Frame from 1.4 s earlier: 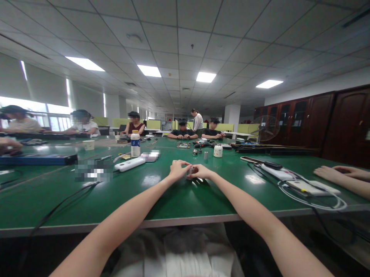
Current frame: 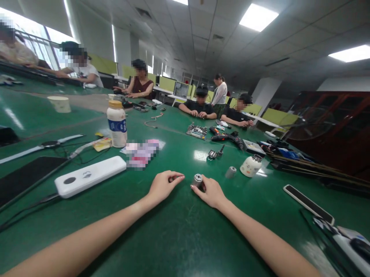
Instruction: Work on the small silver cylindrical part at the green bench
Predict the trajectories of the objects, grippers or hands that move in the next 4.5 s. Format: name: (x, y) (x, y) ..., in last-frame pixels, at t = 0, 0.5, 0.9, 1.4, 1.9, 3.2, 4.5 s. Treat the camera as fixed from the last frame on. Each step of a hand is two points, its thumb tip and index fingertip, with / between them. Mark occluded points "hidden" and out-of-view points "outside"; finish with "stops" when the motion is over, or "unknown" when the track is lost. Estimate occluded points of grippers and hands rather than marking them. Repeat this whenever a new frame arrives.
small silver metal cylinder: (198, 182) (198, 179) (198, 180) (195, 176) (195, 177) (196, 177) (193, 172)
left hand: (183, 175)/(184, 175) (198, 171)/(199, 171) (201, 174)/(202, 173) (200, 173)/(201, 173) (197, 171)/(199, 171) (198, 172)/(201, 170) (196, 176)/(194, 172)
right hand: (192, 185)/(199, 184) (191, 185)/(195, 182) (192, 185)/(193, 179) (191, 184)/(192, 179) (190, 182)/(192, 179) (192, 181)/(195, 179) (204, 170)/(202, 170)

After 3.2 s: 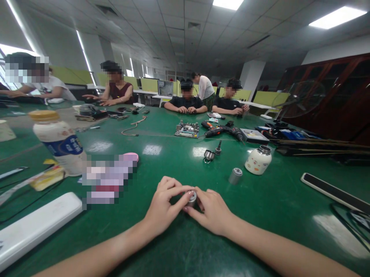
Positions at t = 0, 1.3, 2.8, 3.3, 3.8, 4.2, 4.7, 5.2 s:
small silver metal cylinder: (191, 200) (185, 193) (191, 199) (190, 199) (187, 195) (186, 193) (186, 194) (188, 196)
left hand: (191, 195)/(196, 189) (190, 199)/(187, 192) (193, 209)/(193, 197) (193, 208)/(192, 200) (191, 204)/(188, 195) (191, 200)/(187, 192) (189, 200)/(188, 193) (190, 203)/(190, 198)
right hand: (185, 208)/(190, 201) (201, 185)/(198, 184) (197, 197)/(199, 190) (194, 208)/(183, 199) (198, 194)/(192, 178) (193, 201)/(191, 182) (192, 208)/(186, 183) (192, 211)/(183, 191)

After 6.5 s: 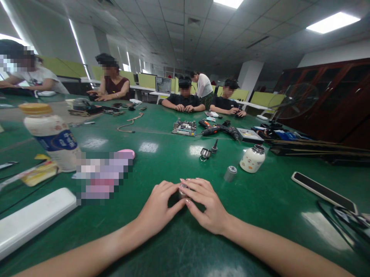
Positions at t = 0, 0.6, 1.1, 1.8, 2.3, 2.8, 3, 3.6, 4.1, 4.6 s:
right hand: (188, 203)/(178, 188) (189, 202)/(178, 190) (192, 194)/(187, 176) (186, 199)/(187, 178) (185, 209)/(179, 185) (184, 214)/(177, 189) (183, 215)/(177, 189) (187, 211)/(179, 189) (191, 193)/(189, 178) (191, 193)/(188, 177)

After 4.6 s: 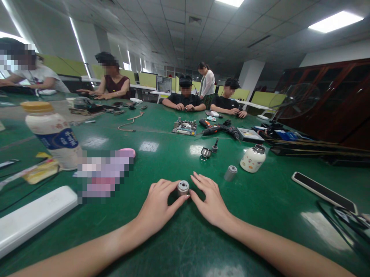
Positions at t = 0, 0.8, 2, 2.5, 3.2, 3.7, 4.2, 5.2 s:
right hand: (191, 192)/(189, 176) (188, 206)/(179, 186) (193, 199)/(185, 192) (188, 205)/(180, 185) (192, 190)/(190, 179) (190, 203)/(180, 185) (189, 202)/(180, 188) (191, 200)/(179, 186)

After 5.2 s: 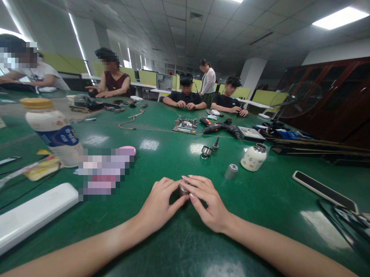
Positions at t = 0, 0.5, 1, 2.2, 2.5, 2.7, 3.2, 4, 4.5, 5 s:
right hand: (192, 198)/(180, 184) (192, 187)/(190, 175) (194, 187)/(190, 173) (191, 199)/(181, 187) (194, 196)/(184, 189) (190, 200)/(180, 188) (194, 195)/(187, 177) (193, 189)/(191, 171) (189, 201)/(181, 184) (189, 201)/(180, 188)

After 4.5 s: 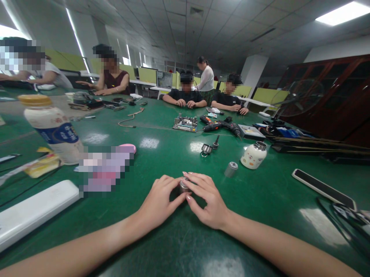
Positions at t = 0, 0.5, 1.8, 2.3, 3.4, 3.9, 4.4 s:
right hand: (189, 198)/(181, 181) (189, 198)/(180, 185) (194, 185)/(192, 169) (190, 199)/(180, 181) (192, 195)/(184, 177) (194, 183)/(193, 169) (192, 177)/(192, 165)

